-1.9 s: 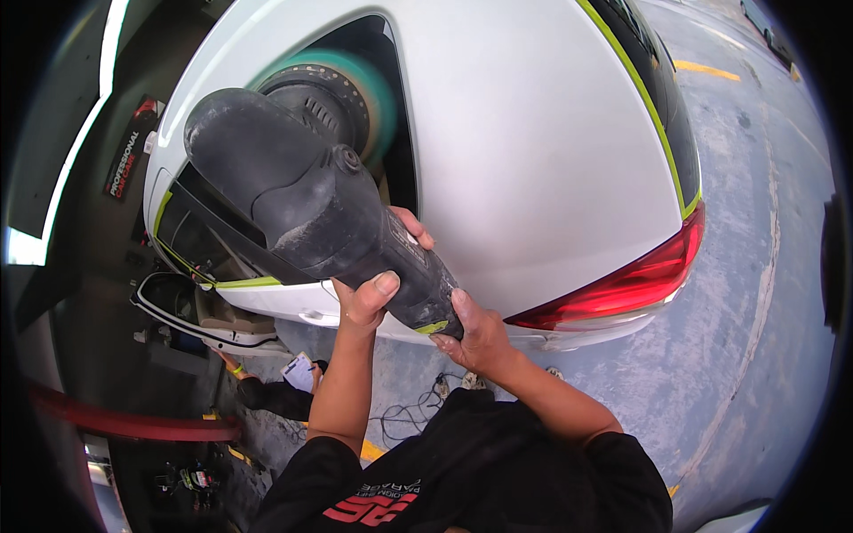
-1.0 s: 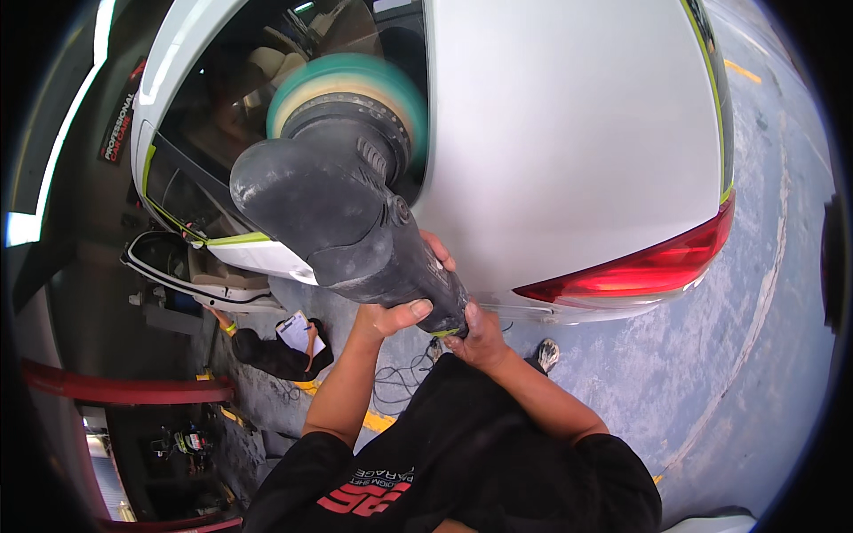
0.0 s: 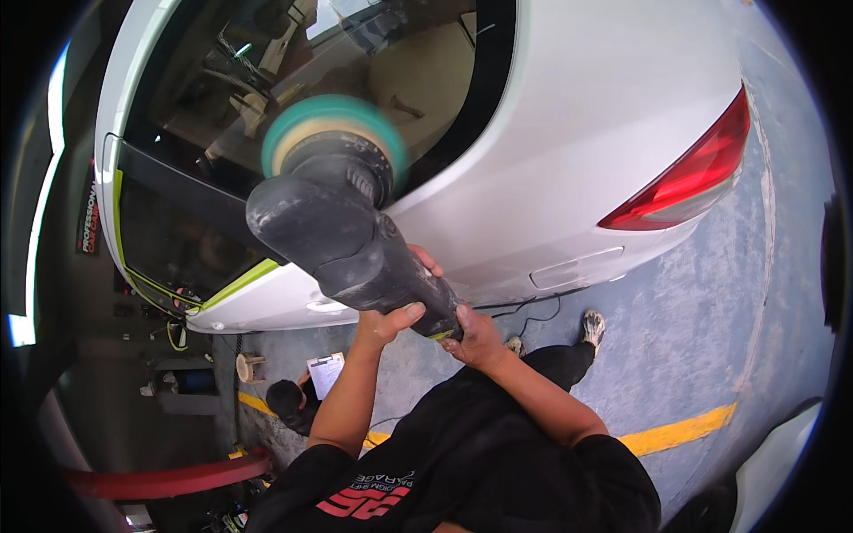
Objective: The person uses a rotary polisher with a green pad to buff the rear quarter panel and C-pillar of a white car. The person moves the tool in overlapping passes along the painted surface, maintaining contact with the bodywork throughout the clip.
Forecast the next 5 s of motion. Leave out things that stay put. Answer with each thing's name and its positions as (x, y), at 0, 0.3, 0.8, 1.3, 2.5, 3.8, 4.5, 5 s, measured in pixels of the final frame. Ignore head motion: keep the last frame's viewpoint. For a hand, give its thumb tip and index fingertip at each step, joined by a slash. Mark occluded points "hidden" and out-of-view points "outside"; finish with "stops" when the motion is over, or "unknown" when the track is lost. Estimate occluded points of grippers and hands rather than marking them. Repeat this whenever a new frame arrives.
black rotary polisher with green pad: (349, 240) (361, 241) (445, 175) (347, 215) (454, 83) (350, 146) (203, 125) (218, 59)
left hand: (423, 307)/(421, 255) (436, 306)/(434, 252) (477, 280)/(462, 218) (394, 283)/(397, 225) (500, 185)/(471, 101) (399, 198)/(390, 120) (183, 177)/(213, 116) (195, 66)/(260, 23)
right hand: (434, 341)/(454, 306) (456, 338)/(473, 301) (502, 316)/(531, 276) (478, 323)/(484, 275) (540, 291)/(595, 222) (524, 291)/(544, 206) (391, 302)/(398, 184) (474, 292)/(497, 129)

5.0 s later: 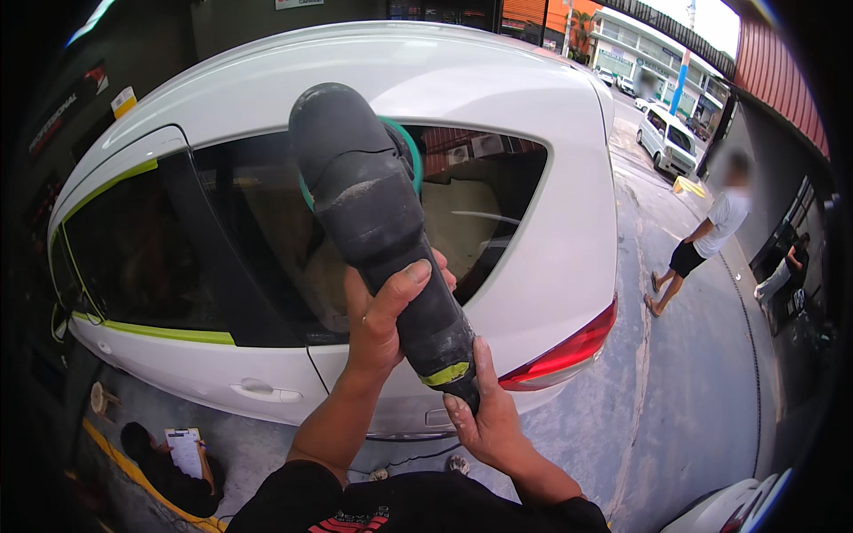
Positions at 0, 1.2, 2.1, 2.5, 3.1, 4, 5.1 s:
black rotary polisher with green pad: (375, 224) (545, 128) (621, 218) (627, 235) (620, 263) (467, 273) (354, 328)
left hand: (425, 272)/(429, 249) (576, 147)/(559, 133) (636, 269)/(611, 223) (645, 278)/(620, 238) (632, 313)/(611, 269) (528, 328)/(514, 292) (409, 379)/(408, 339)
right hand: (446, 402)/(483, 336) (553, 299)/(601, 246) (583, 353)/(621, 328) (591, 358)/(625, 335) (579, 380)/(611, 356) (518, 394)/(547, 348) (434, 422)/(444, 389)

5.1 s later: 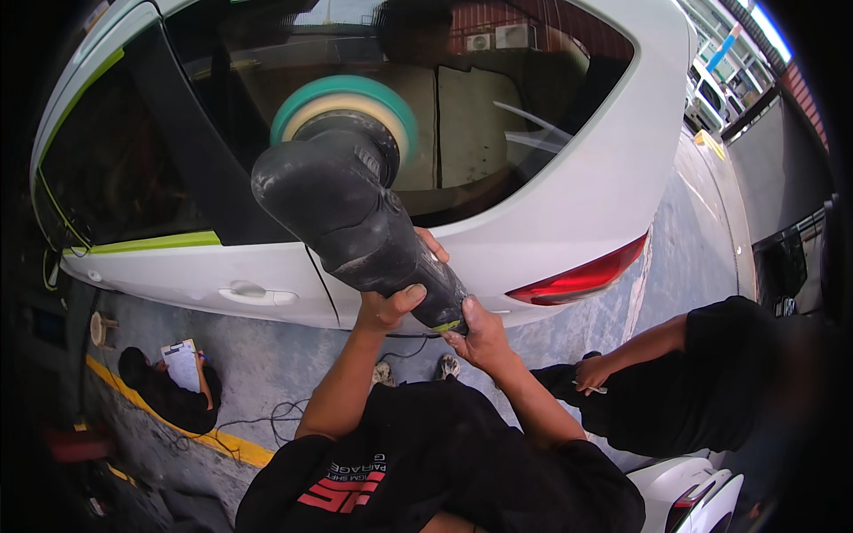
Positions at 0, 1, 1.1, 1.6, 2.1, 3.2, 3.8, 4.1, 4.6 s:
black rotary polisher with green pad: (355, 220) (356, 259) (355, 258) (507, 218) (443, 204) (420, 145) (348, 163) (471, 150) (465, 146)
left hand: (424, 290)/(424, 237) (407, 313)/(405, 270) (407, 314)/(404, 270) (509, 303)/(501, 265) (470, 299)/(468, 253) (460, 248)/(466, 176) (405, 249)/(409, 177) (514, 250)/(506, 194) (497, 239)/(490, 179)
right hand: (440, 334)/(458, 298) (447, 340)/(452, 310) (445, 342)/(450, 310) (484, 337)/(523, 307) (441, 335)/(486, 305) (425, 330)/(473, 271) (406, 322)/(435, 258) (458, 322)/(510, 276) (446, 318)/(499, 271)

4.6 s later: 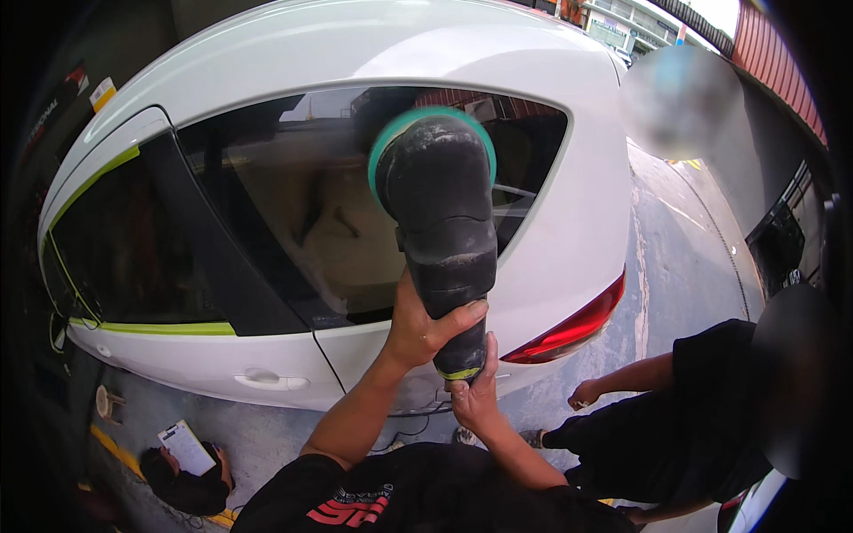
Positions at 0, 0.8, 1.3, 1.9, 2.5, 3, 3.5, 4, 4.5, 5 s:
black rotary polisher with green pad: (445, 237) (331, 249) (512, 215) (368, 242) (365, 219) (525, 214) (451, 210) (452, 207) (527, 205) (433, 203)
left hand: (478, 310)/(467, 263) (383, 310)/(392, 266) (534, 289)/(508, 223) (413, 314)/(414, 269) (426, 279)/(427, 242) (570, 276)/(547, 236) (506, 271)/(498, 245) (518, 260)/(511, 241) (574, 263)/(548, 224) (482, 260)/(477, 241)
right hand: (450, 383)/(491, 337) (413, 385)/(442, 325) (491, 373)/(530, 319) (399, 387)/(442, 340) (441, 382)/(475, 313) (512, 378)/(545, 331) (471, 389)/(518, 326) (501, 380)/(542, 314) (525, 378)/(561, 321) (463, 385)/(506, 323)

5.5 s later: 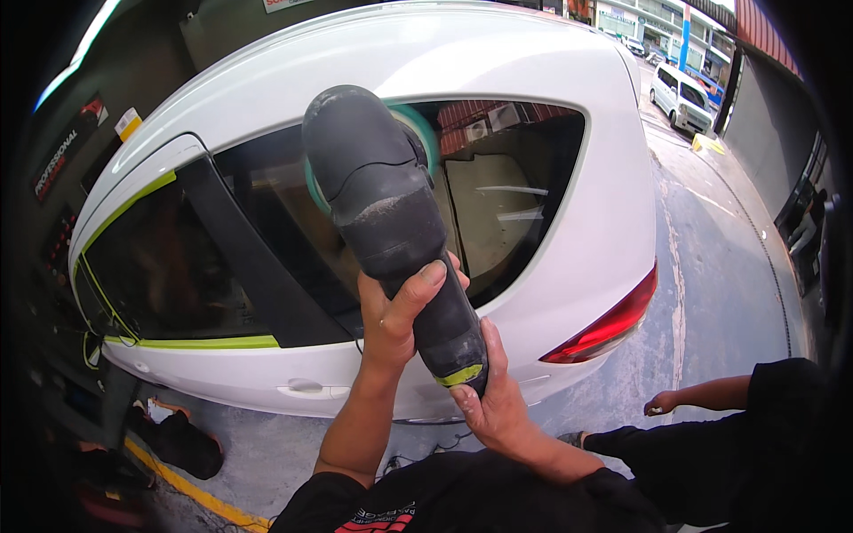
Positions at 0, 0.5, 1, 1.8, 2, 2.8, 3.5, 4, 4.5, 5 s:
black rotary polisher with green pad: (386, 220) (329, 240) (307, 258) (491, 228) (478, 233) (381, 257) (316, 280) (480, 270) (493, 274) (390, 294)
left hand: (438, 269)/(440, 245) (364, 281)/(377, 247) (336, 290)/(352, 248) (520, 300)/(489, 240) (503, 306)/(476, 241) (427, 326)/(431, 279) (355, 333)/(369, 287) (496, 344)/(477, 291) (496, 349)/(475, 287) (413, 360)/(414, 319)
right hand: (451, 390)/(494, 321) (409, 396)/(441, 323) (414, 395)/(430, 315) (502, 382)/(540, 327) (488, 383)/(529, 333) (425, 396)/(462, 343) (406, 401)/(420, 345) (492, 399)/(529, 349) (486, 398)/(527, 356) (429, 411)/(460, 367)

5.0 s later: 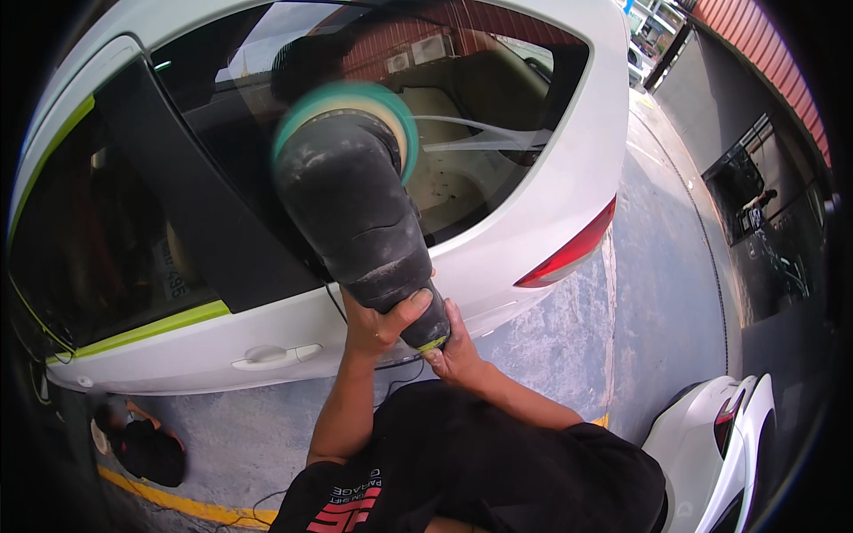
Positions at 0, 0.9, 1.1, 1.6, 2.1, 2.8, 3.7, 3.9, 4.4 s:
black rotary polisher with green pad: (365, 224) (450, 208) (463, 187) (493, 164) (488, 170) (563, 151) (504, 219) (503, 222) (465, 231)
left hand: (422, 298)/(409, 249) (532, 266)/(510, 231) (556, 245)/(530, 208) (587, 214)/(546, 177) (589, 215)/(543, 186) (610, 184)/(572, 143) (540, 259)/(500, 196) (538, 257)/(497, 196) (553, 247)/(511, 191)
right hand: (419, 356)/(448, 300) (472, 336)/(501, 285) (497, 322)/(521, 268) (527, 304)/(544, 240) (521, 310)/(532, 246) (615, 265)/(606, 198) (541, 7)/(570, 1) (598, 35)/(618, 28) (560, 313)/(549, 258)

